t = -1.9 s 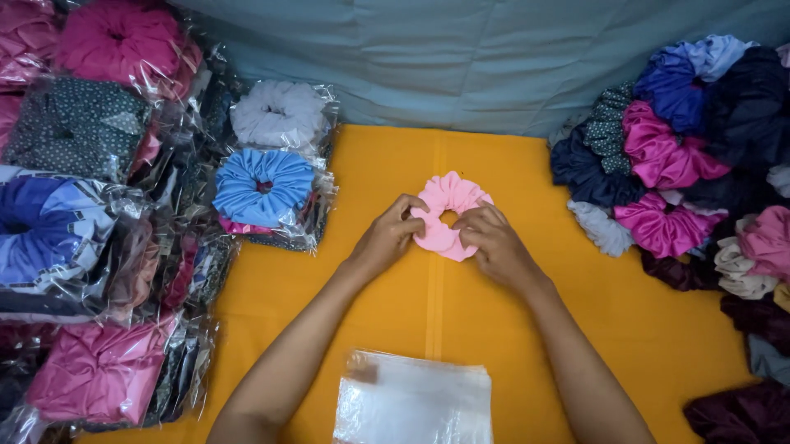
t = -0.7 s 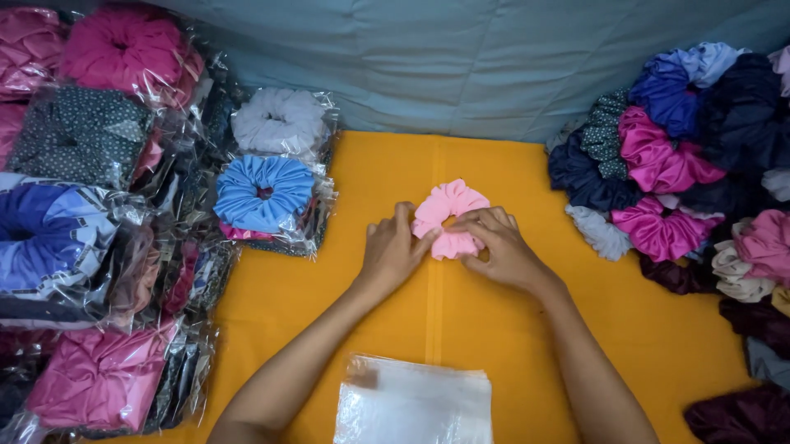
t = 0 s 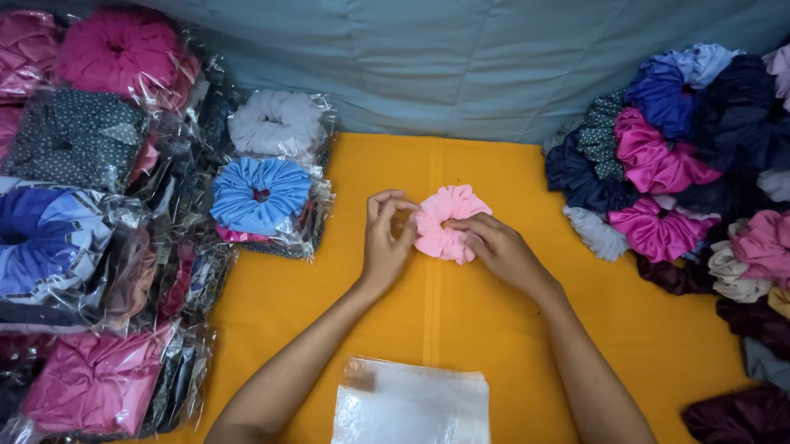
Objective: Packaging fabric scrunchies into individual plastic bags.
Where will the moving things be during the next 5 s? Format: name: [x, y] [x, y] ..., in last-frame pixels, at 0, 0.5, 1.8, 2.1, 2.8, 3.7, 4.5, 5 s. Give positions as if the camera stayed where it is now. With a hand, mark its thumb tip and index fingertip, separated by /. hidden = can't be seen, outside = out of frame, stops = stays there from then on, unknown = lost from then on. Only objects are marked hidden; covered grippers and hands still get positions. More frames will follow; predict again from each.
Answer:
light pink scrunchie: [449, 223] [451, 225] [451, 221] [451, 220] [450, 222] [449, 220] [445, 220] [509, 240]
clear plastic bag: [411, 406] [411, 406] [411, 406] [411, 406] [411, 406] [412, 373] [412, 316] [426, 261]
left hand: [414, 222]/[417, 211] [439, 267]/[437, 243] [429, 253]/[446, 249] [427, 255]/[440, 254] [413, 363]/[430, 323] [423, 326]/[431, 336] [414, 271]/[418, 269] [429, 214]/[435, 214]
right hand: [468, 242]/[451, 228] [460, 259]/[456, 211] [481, 250]/[476, 253] [465, 263]/[462, 236] [474, 240]/[458, 230] [468, 236]/[457, 228] [455, 215]/[446, 203] [509, 229]/[514, 212]

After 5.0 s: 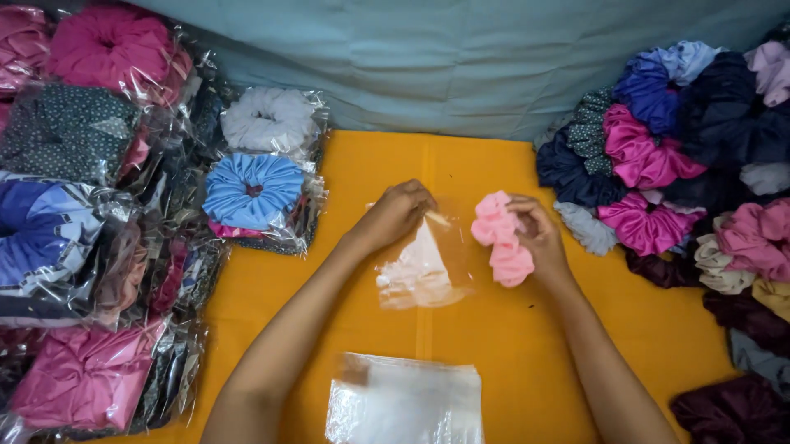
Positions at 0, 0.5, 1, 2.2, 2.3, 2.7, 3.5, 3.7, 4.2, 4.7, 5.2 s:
light pink scrunchie: [502, 238] [484, 271] [482, 276] [442, 293] [442, 293] [446, 280] [450, 261] [450, 253] [450, 239] [454, 245] [446, 240]
clear plastic bag: [420, 259] [429, 226] [433, 224] [435, 221] [435, 221] [435, 219] [438, 216] [440, 212] [447, 206] [445, 207] [440, 206]
left hand: [423, 212]/[429, 212] [437, 216]/[440, 207] [428, 253]/[427, 246] [430, 245]/[425, 241] [431, 244]/[426, 240] [434, 244]/[430, 243] [434, 245]/[434, 244] [435, 244]/[437, 245] [426, 230]/[421, 224] [425, 241]/[415, 221] [421, 227]/[406, 219]
right hand: [502, 228]/[507, 210] [480, 261]/[479, 245] [479, 265]/[477, 250] [451, 285]/[436, 272] [451, 285]/[437, 271] [457, 272]/[450, 258] [457, 249]/[462, 225] [455, 241]/[467, 226] [454, 228]/[472, 214] [488, 240]/[491, 204] [473, 238]/[477, 212]

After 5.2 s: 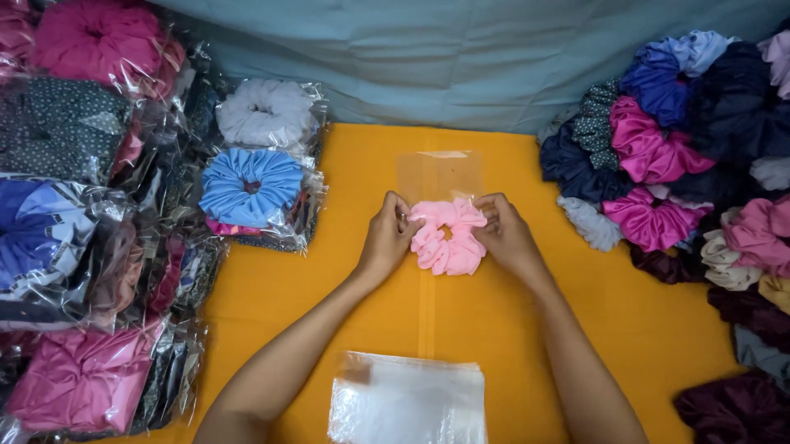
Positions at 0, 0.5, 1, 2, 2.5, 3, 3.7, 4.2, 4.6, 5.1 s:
light pink scrunchie: [447, 236] [446, 234] [444, 228] [444, 202] [457, 215] [455, 211] [453, 184] [453, 201] [455, 203] [460, 203]
clear plastic bag: [441, 201] [443, 198] [441, 200] [439, 196] [457, 207] [455, 206] [452, 199] [453, 213] stops
left hand: [422, 222]/[406, 214] [419, 223]/[403, 213] [430, 232]/[411, 200] [414, 228]/[415, 202] [427, 244]/[430, 206] [448, 289]/[445, 257] [451, 289]/[446, 255] [461, 277]/[453, 279] [475, 213]/[480, 190] [473, 205]/[483, 188]
right hand: [474, 233]/[478, 206] [473, 228]/[483, 221] [481, 222]/[472, 212] [427, 225]/[423, 200] [445, 244]/[440, 211] [448, 239]/[435, 207] [441, 210]/[431, 177] [433, 231]/[427, 196] [432, 250]/[425, 222] [432, 241]/[439, 218]

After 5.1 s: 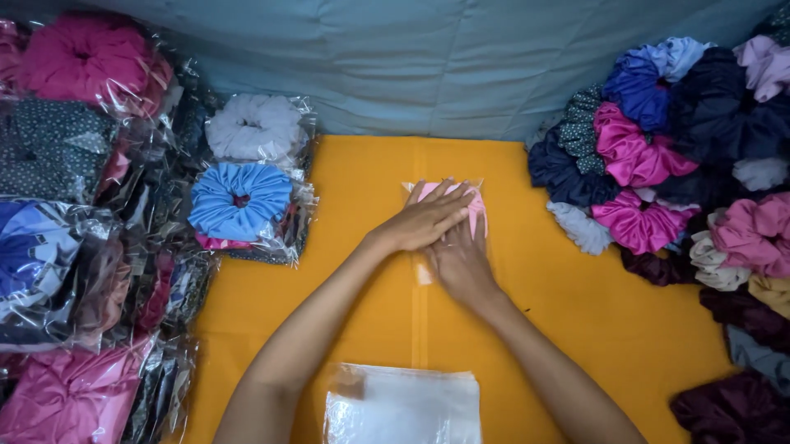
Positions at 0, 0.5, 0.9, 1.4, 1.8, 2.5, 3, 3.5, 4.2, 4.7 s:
left hand: [461, 214]/[471, 197] [466, 237]/[474, 201] [469, 239]/[479, 208] [464, 235]/[477, 207] [465, 237]/[479, 210] [459, 232]/[478, 209] [459, 234]/[477, 208] [456, 236]/[476, 212] [455, 247]/[461, 217] [400, 263]/[418, 249]
right hand: [424, 250]/[430, 227] [430, 273]/[440, 248] [432, 278]/[438, 243] [434, 275]/[444, 245] [433, 274]/[436, 250] [454, 284]/[449, 276] [496, 246]/[499, 221] [497, 254]/[481, 247] [483, 246]/[482, 239] [486, 244]/[485, 237]

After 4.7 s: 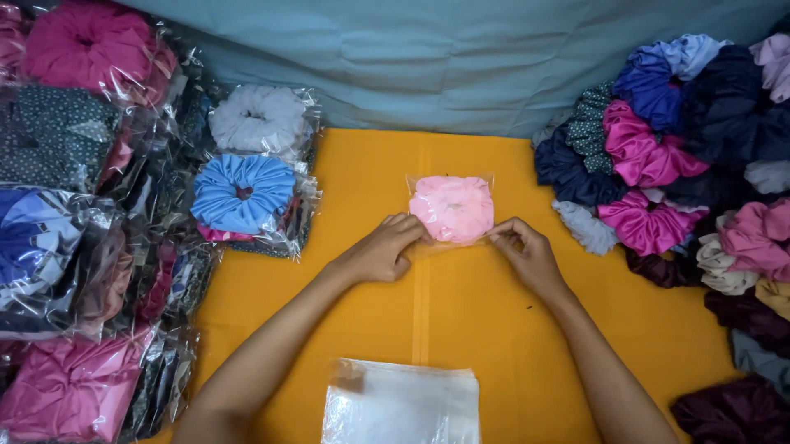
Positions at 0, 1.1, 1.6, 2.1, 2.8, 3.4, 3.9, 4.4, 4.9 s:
light pink scrunchie: [452, 208] [454, 208] [455, 208] [451, 207] [436, 231] stops
clear plastic bag: [452, 211] [454, 208] [455, 208] [451, 207] [436, 228] stops
left hand: [404, 258]/[423, 245] [420, 233]/[418, 222] [425, 252]/[426, 221] [421, 234]/[423, 218] [405, 203]/[386, 188] [433, 237]/[435, 202] stops
right hand: [491, 240]/[491, 234] [494, 237]/[485, 226] [481, 258]/[484, 217] [483, 243]/[480, 215] [471, 209]/[478, 199] [465, 214]/[471, 197] [445, 236]/[446, 202] stops

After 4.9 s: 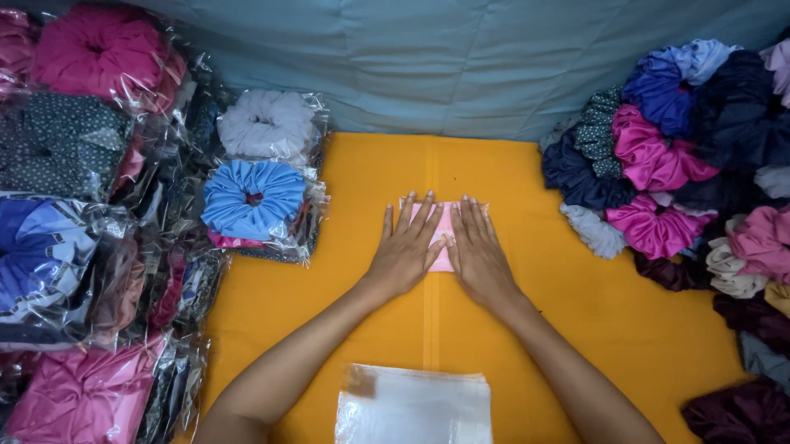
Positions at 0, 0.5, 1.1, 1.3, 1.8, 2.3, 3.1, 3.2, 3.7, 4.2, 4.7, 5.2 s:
light pink scrunchie: [442, 237] [443, 237] [441, 236] [441, 236] [442, 236] [442, 239] [365, 297] [354, 302] [294, 317] [267, 305] stops
clear plastic bag: [442, 236] [443, 237] [441, 236] [441, 236] [442, 236] [442, 239] [365, 297] [354, 302] [294, 317] [267, 305] stops
left hand: [441, 243]/[440, 206] [441, 242]/[440, 207] [440, 241]/[439, 208] [439, 241]/[439, 209] [439, 242]/[439, 208] [438, 246]/[436, 210] [359, 308]/[366, 273] [346, 314]/[354, 279] [277, 355]/[293, 292] [265, 338]/[267, 281] [254, 317]/[267, 280] [252, 318]/[264, 280]
right hand: [450, 242]/[452, 205] [450, 244]/[452, 207] [449, 245]/[452, 207] [449, 244]/[451, 208] [451, 244]/[451, 208] [449, 249]/[448, 210] [387, 325]/[373, 281] [375, 330]/[360, 286] [327, 346]/[308, 309] [297, 339]/[279, 297] stops

